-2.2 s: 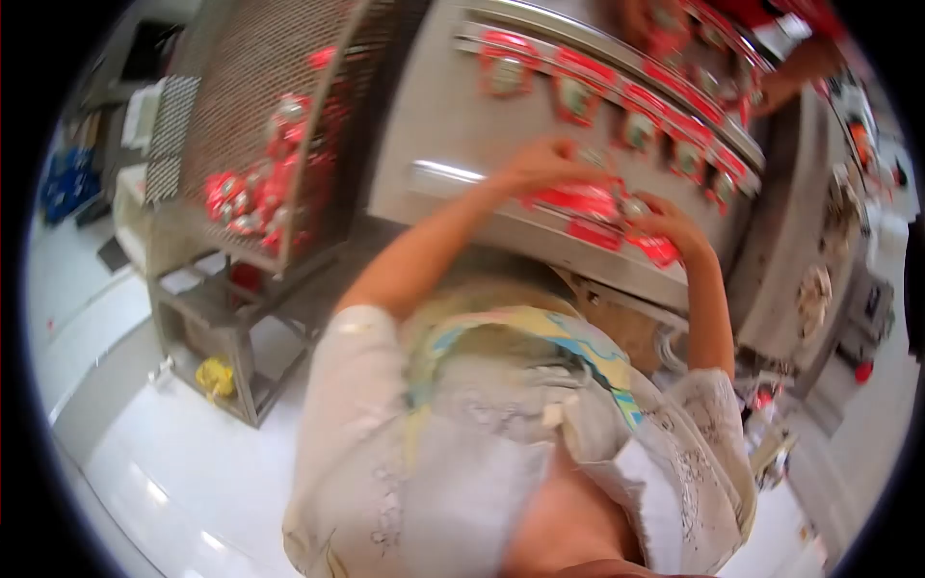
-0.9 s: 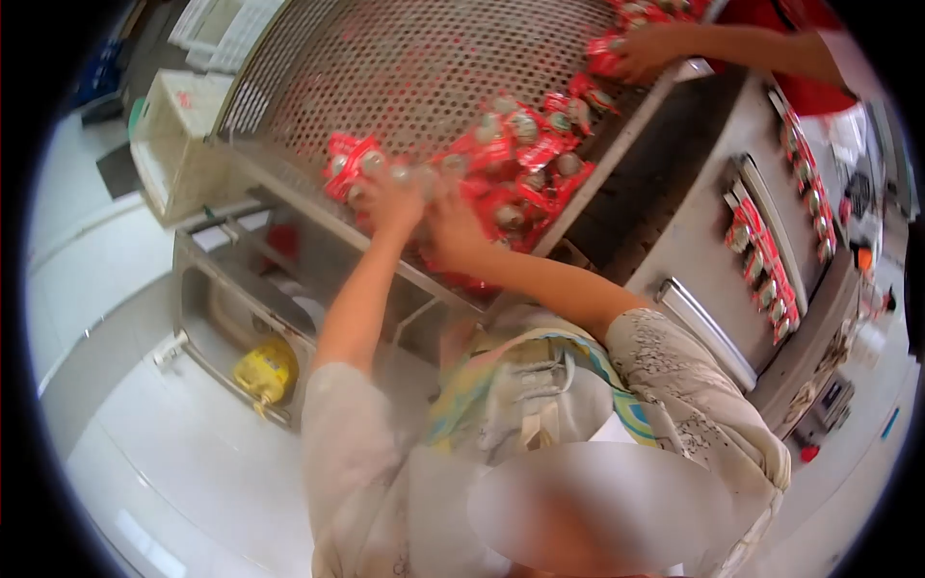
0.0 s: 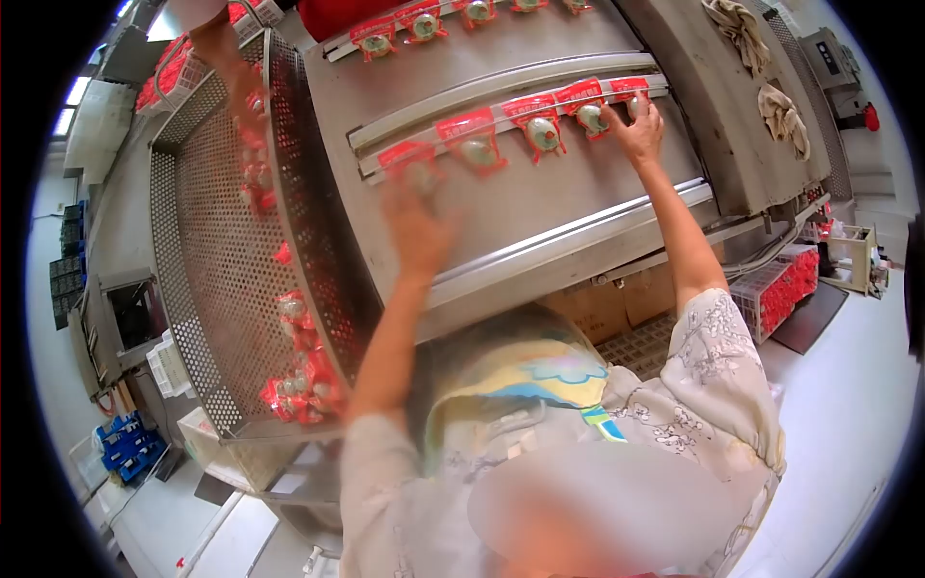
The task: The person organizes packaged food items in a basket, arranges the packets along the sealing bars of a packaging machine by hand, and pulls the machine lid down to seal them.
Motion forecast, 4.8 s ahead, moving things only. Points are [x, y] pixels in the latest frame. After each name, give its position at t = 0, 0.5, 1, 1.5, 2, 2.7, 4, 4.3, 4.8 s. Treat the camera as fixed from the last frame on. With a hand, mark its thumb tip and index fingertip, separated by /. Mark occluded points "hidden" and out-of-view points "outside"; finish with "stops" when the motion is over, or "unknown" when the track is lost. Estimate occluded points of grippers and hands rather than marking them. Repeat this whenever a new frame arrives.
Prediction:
bunch of red sealed egg packets: [532, 127] [515, 137] [514, 158] [319, 258] [318, 283] [312, 300] [312, 300] [312, 300] hidden
left hand: [463, 207]/[412, 167] [498, 162]/[476, 137] [463, 172]/[492, 164] [280, 309]/[300, 285] [314, 321]/[322, 312] [295, 344]/[305, 343] [356, 362]/[321, 350] [490, 384]/[483, 373] [642, 270]/[631, 275]
right hand: [597, 112]/[637, 90] [544, 140]/[570, 109] [523, 148]/[542, 122] [295, 255]/[293, 216] [316, 264]/[307, 250] [280, 294]/[281, 284] [591, 425]/[596, 419] [595, 428]/[600, 419] [669, 337]/[672, 334]

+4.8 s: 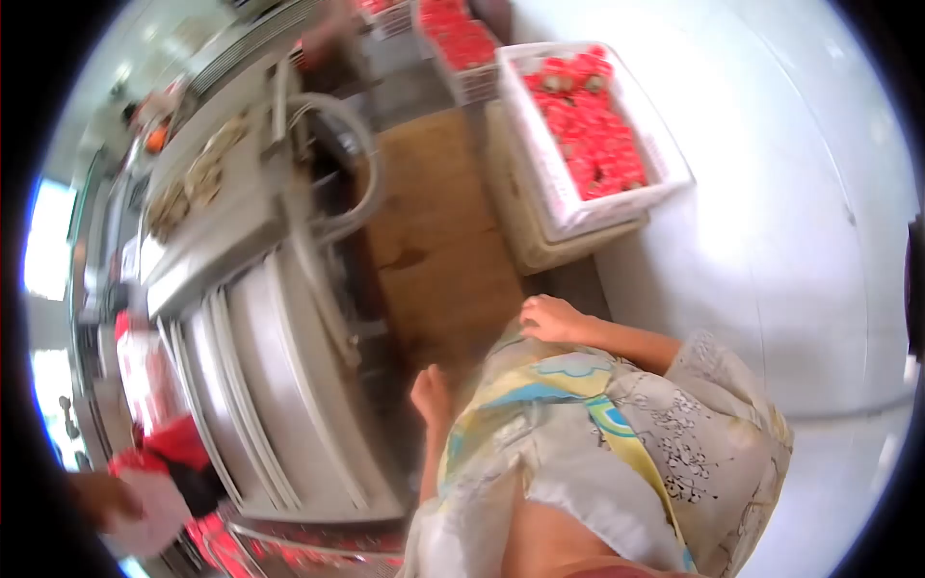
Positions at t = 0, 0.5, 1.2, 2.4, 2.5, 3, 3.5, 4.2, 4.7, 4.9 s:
bunch of red and clear egg packets: hidden hidden [558, 71] [522, 75] [529, 75] [538, 82] [573, 86] [581, 84] [566, 81] [566, 78]
left hand: [434, 368]/[440, 379] [476, 201]/[464, 186] [580, 68]/[545, 55] [520, 71]/[517, 67] [530, 73]/[527, 69] [562, 90]/[539, 67] [575, 94]/[572, 84] [576, 72]/[564, 69] [558, 74]/[549, 70] [557, 72]/[546, 68]
right hand: [526, 335]/[527, 325] [579, 146]/[588, 130] [583, 63]/[596, 45] [567, 58]/[573, 55] [569, 58]/[574, 57] [557, 80]/[556, 75] [578, 90]/[576, 90] [602, 180]/[615, 150] [594, 179]/[604, 169] [602, 178]/[602, 174]

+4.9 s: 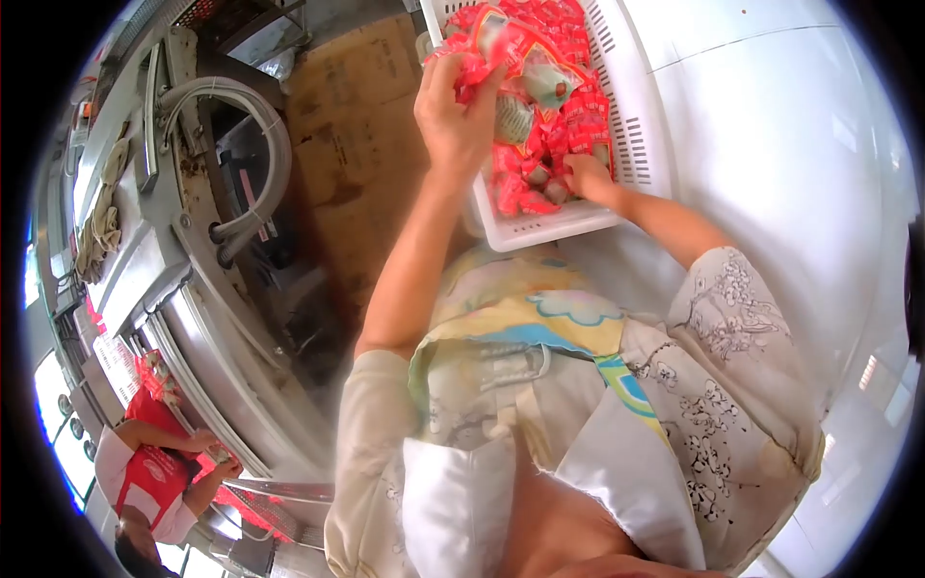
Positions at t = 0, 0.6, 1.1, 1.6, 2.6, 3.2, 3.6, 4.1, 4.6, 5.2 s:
bunch of red and clear egg packets: [520, 72] [521, 79] [521, 84] [532, 82] [269, 499] [259, 464] [271, 460] stops
bunch of red and clear egg packets: [575, 142] [565, 156] [581, 159] [613, 125] [256, 478] [242, 419] stops
red and clear egg packet: hidden hidden hidden hidden hidden hidden [288, 477] [300, 491] [306, 490] [317, 484]
right hand: [564, 176]/[567, 168] [573, 164]/[573, 140] [611, 161]/[614, 157] [653, 137]/[653, 132] [255, 510]/[252, 510] [242, 447]/[206, 430] [262, 503]/[248, 495] [300, 504]/[291, 495] [296, 503]/[297, 498] [299, 493]/[306, 485]

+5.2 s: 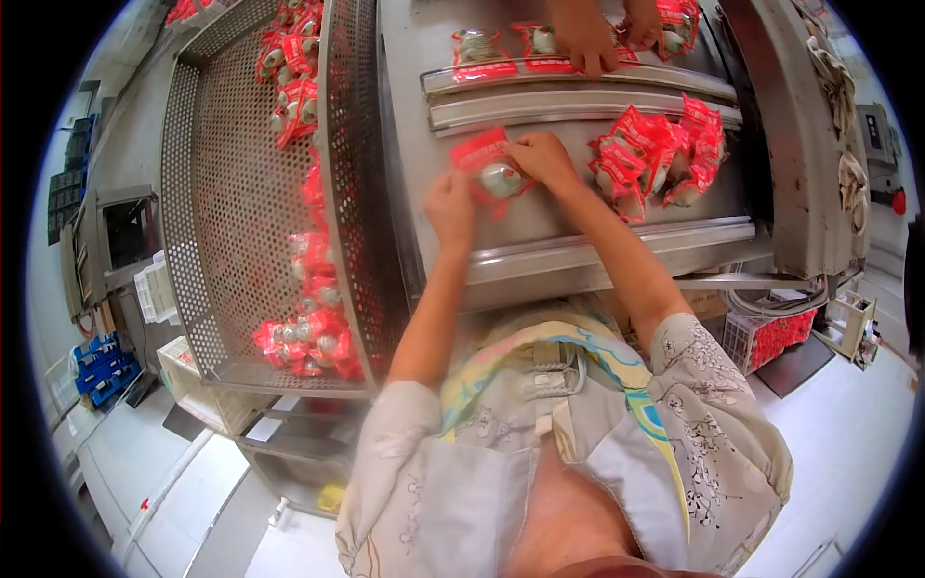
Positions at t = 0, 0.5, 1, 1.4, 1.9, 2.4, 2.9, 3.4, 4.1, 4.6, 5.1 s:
red and clear egg packet: [491, 171] [504, 155] [498, 143] [491, 129] stops
red and clear egg packet: hidden hidden hidden hidden [631, 183] [555, 228] [555, 230] [496, 215] [503, 229] stops
red and clear egg packet: hidden hidden hidden hidden hidden [601, 201] [601, 201] [601, 201] [601, 201] [590, 196] [599, 222]
left hand: [457, 173]/[465, 175] [471, 150]/[479, 155] [466, 141]/[455, 141] [522, 159]/[510, 149] [611, 164]/[610, 159] [534, 237]/[536, 240] [554, 241]/[551, 239] [477, 242]/[466, 228] [482, 247]/[471, 235] [512, 272]/[515, 265] [587, 219]/[575, 209]
right hand: [503, 143]/[513, 159] [519, 121]/[524, 138] [515, 102]/[526, 96] [550, 199]/[566, 178] [633, 211]/[649, 196] [576, 216]/[565, 247] [566, 228]/[572, 245] [521, 228]/[531, 225] [529, 244]/[540, 237] [591, 218]/[593, 206] [625, 241]/[625, 240]

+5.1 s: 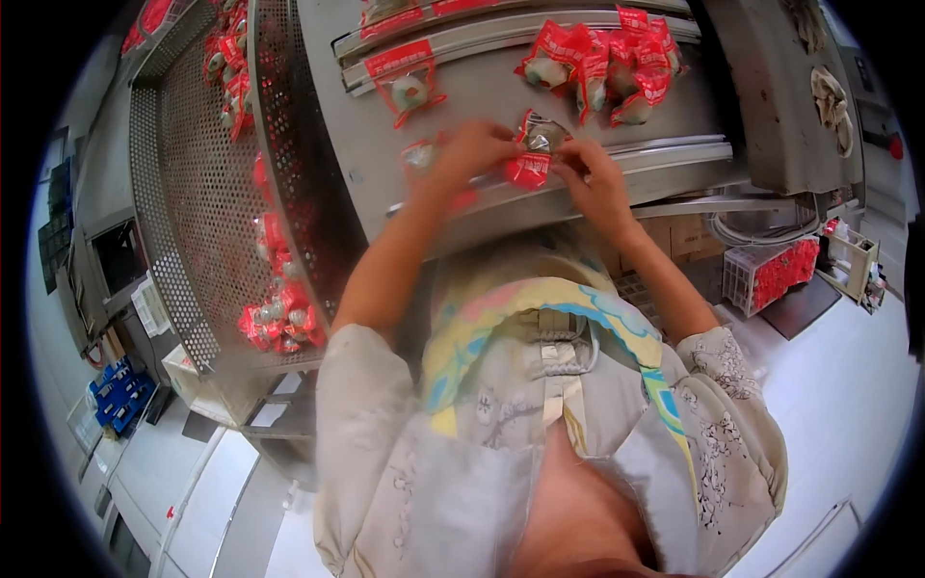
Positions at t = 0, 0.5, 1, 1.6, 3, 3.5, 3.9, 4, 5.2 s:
red and clear egg packet: [535, 149] [535, 153] [502, 135] [507, 145] [512, 153] stops
red and clear egg packet: [551, 61] [551, 61] [551, 61] [551, 61] [551, 54] [514, 75] [517, 59] [520, 56] [500, 76]
left hand: [518, 147]/[508, 140] [517, 163]/[512, 149] [480, 167]/[468, 130] [479, 154]/[459, 126] [535, 55]/[525, 51] [483, 67]/[488, 73] [486, 77]/[495, 81] [487, 71]/[493, 72] [463, 78]/[463, 73]
right hand: [560, 163]/[560, 162] [557, 153]/[558, 173] [530, 150]/[541, 144] [531, 152]/[545, 150] [578, 82]/[584, 61] [529, 47]/[521, 58] [502, 86]/[516, 49] [513, 70]/[519, 49] [506, 48]/[512, 62]

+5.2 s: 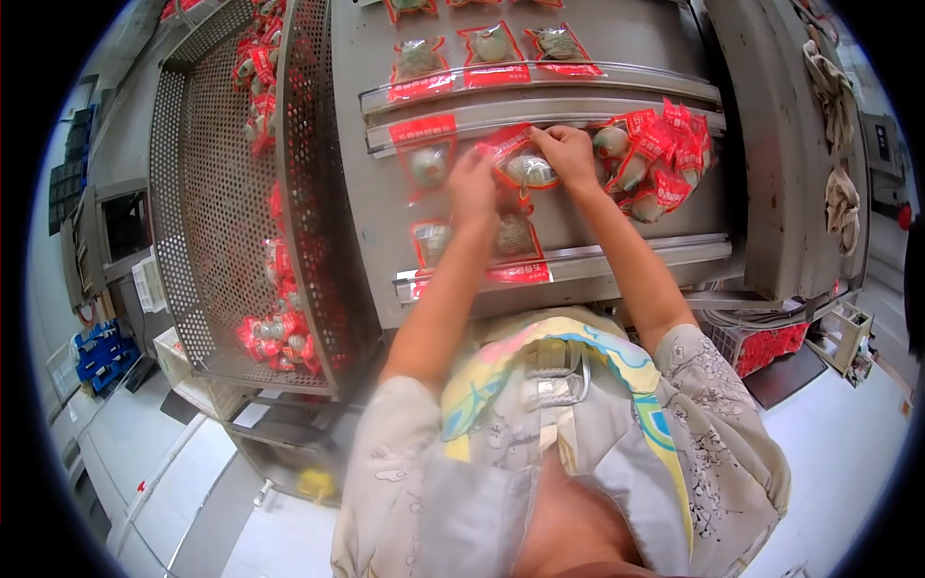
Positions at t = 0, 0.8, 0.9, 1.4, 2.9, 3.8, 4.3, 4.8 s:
red and clear egg packet: [520, 159] [517, 155] [515, 156] [514, 148] [499, 142] stops
red and clear egg packet: hidden hidden hidden hidden [645, 196] [587, 217] [580, 219] [582, 211]
left hand: [484, 156]/[485, 149] [488, 156]/[476, 148] [503, 159]/[482, 146] [525, 188]/[531, 156] [626, 180]/[633, 195] [567, 237]/[560, 210] [555, 238]/[552, 200] [559, 233]/[554, 191]
right hand: [531, 130]/[534, 144] [532, 129]/[531, 147] [531, 133]/[532, 147] [527, 110]/[533, 104] [652, 197]/[663, 183] [611, 233]/[619, 234] stops

